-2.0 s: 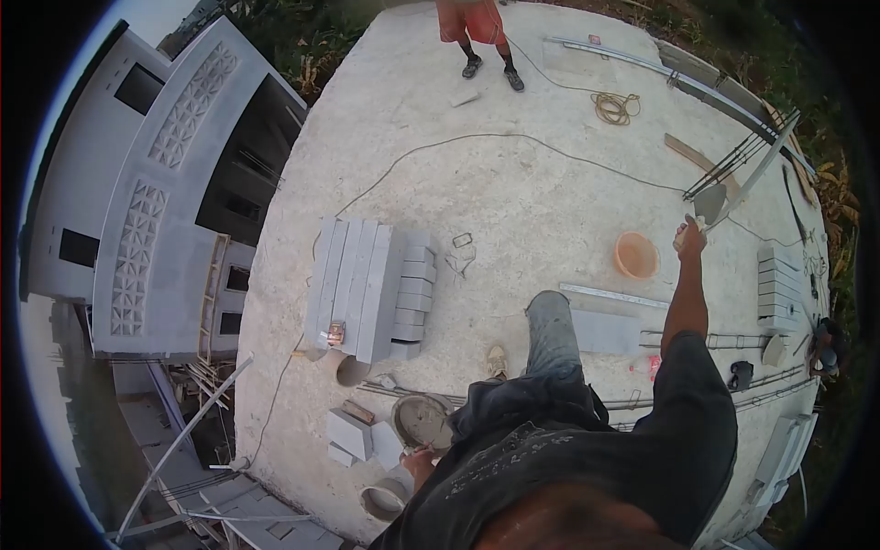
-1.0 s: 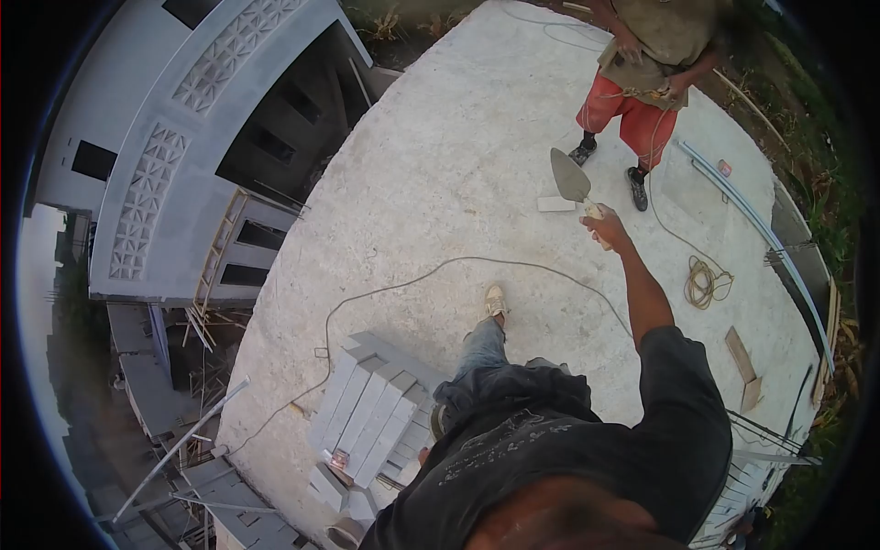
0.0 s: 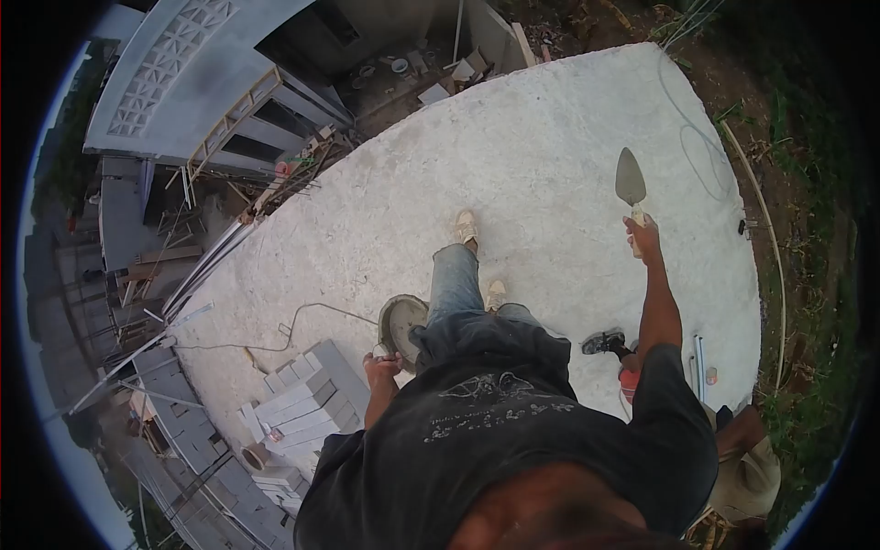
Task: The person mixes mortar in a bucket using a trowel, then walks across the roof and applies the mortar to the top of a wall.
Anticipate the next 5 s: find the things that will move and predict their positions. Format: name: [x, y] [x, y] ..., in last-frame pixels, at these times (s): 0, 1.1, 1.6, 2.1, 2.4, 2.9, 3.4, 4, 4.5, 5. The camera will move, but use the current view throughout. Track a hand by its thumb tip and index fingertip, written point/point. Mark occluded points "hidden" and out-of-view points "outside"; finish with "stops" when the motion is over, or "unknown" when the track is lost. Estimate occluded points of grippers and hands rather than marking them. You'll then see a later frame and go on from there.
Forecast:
bucket of mortar: [406, 329] [413, 138] [442, 121] stops
pointed trowel with wooden handle: [634, 198] [528, 103] [532, 109] [513, 79] [508, 76] [508, 71] [507, 72] stops
left hand: [368, 355]/[377, 359] [391, 120]/[397, 126] [428, 104]/[430, 107] [460, 140]/[455, 153] [495, 164]/[491, 173] [483, 148]/[479, 162] stops
right hand: [625, 219]/[631, 219] [534, 107]/[537, 115] [540, 113]/[545, 117] [525, 84]/[530, 92] [520, 83]/[524, 90] [519, 83]/[521, 87] stops

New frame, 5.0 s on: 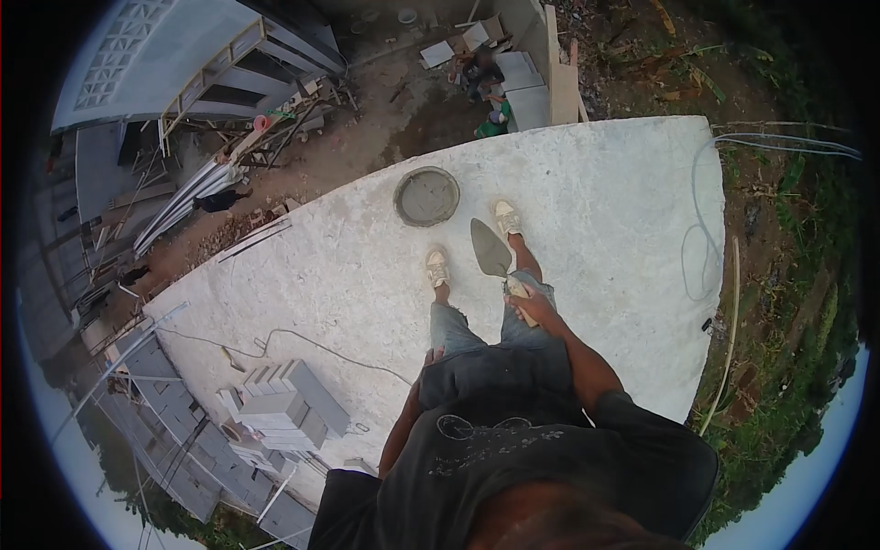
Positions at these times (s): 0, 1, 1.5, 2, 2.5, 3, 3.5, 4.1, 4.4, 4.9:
pointed trowel with wooden handle: [500, 265] [495, 266] [500, 263] [490, 273] [523, 316] [555, 395] [547, 414] [517, 349] [494, 350] [482, 326]
left hand: [455, 359]/[452, 354] [431, 306]/[429, 304] [418, 304]/[404, 289] [356, 346]/[347, 340] [406, 312]/[397, 287] [410, 361]/[403, 343] [450, 373]/[444, 342] [401, 399]/[399, 381] [412, 391]/[408, 376] [402, 380]/[397, 369]
right hand: [507, 300]/[510, 292] [503, 297]/[507, 292] [510, 295]/[513, 286] [498, 307]/[501, 297] [515, 347]/[519, 331] [540, 414]/[541, 407] [533, 419]/[534, 422] [504, 371]/[516, 359] [485, 372]/[498, 360] [473, 353]/[489, 338]

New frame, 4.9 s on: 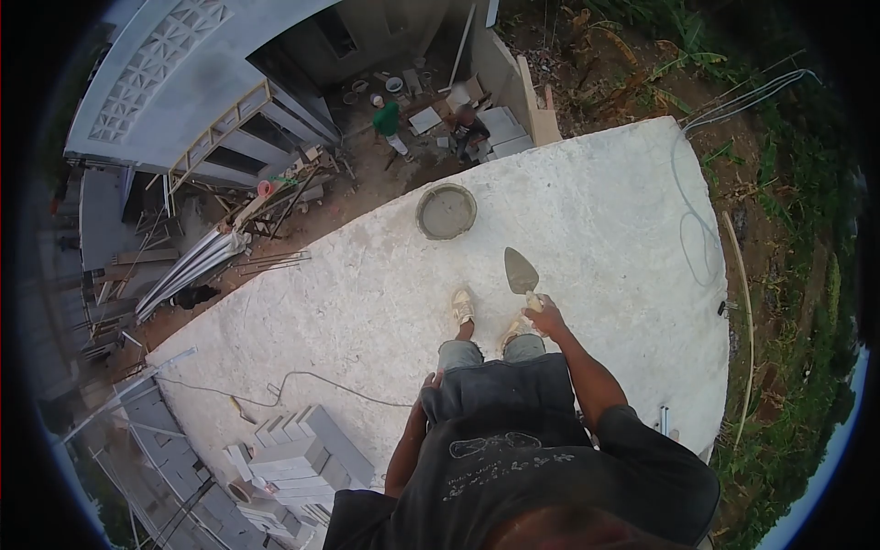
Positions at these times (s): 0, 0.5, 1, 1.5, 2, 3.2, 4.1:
pointed trowel with wooden handle: [527, 285] [515, 292] [488, 302] [407, 321] [392, 368] [441, 324] [397, 272]
left hand: [446, 374]/[437, 370] [441, 371]/[432, 373] [439, 368]/[430, 372] [418, 324]/[439, 323] [410, 373]/[406, 381] [455, 328]/[439, 343] [404, 298]/[399, 311]
right hand: [523, 311]/[534, 299] [513, 319]/[525, 303] [497, 325]/[504, 302] [431, 352]/[429, 313] [533, 359]/[541, 345] [551, 259]/[553, 236] [547, 254]/[550, 233]

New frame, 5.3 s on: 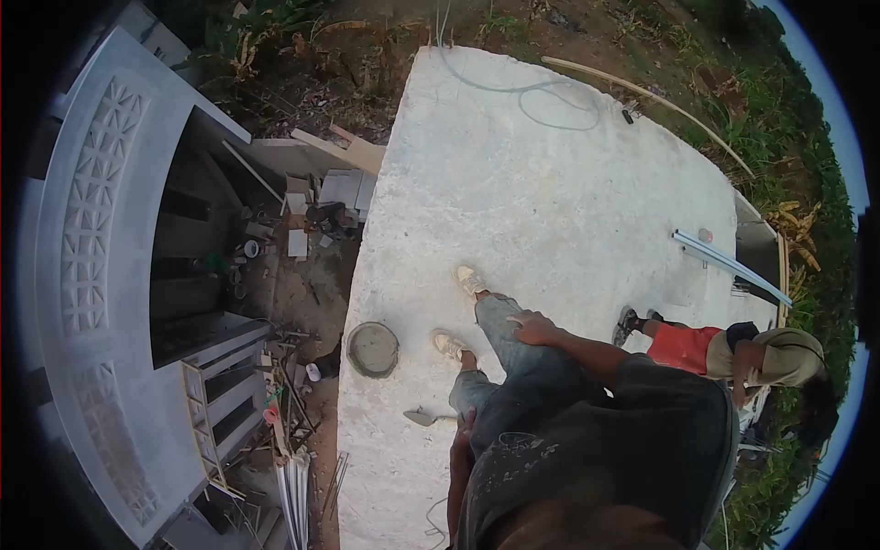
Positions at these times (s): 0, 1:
left hand: [477, 415]/[461, 407] [592, 199]/[569, 196]
right hand: [515, 332]/[512, 318] [670, 190]/[671, 190]

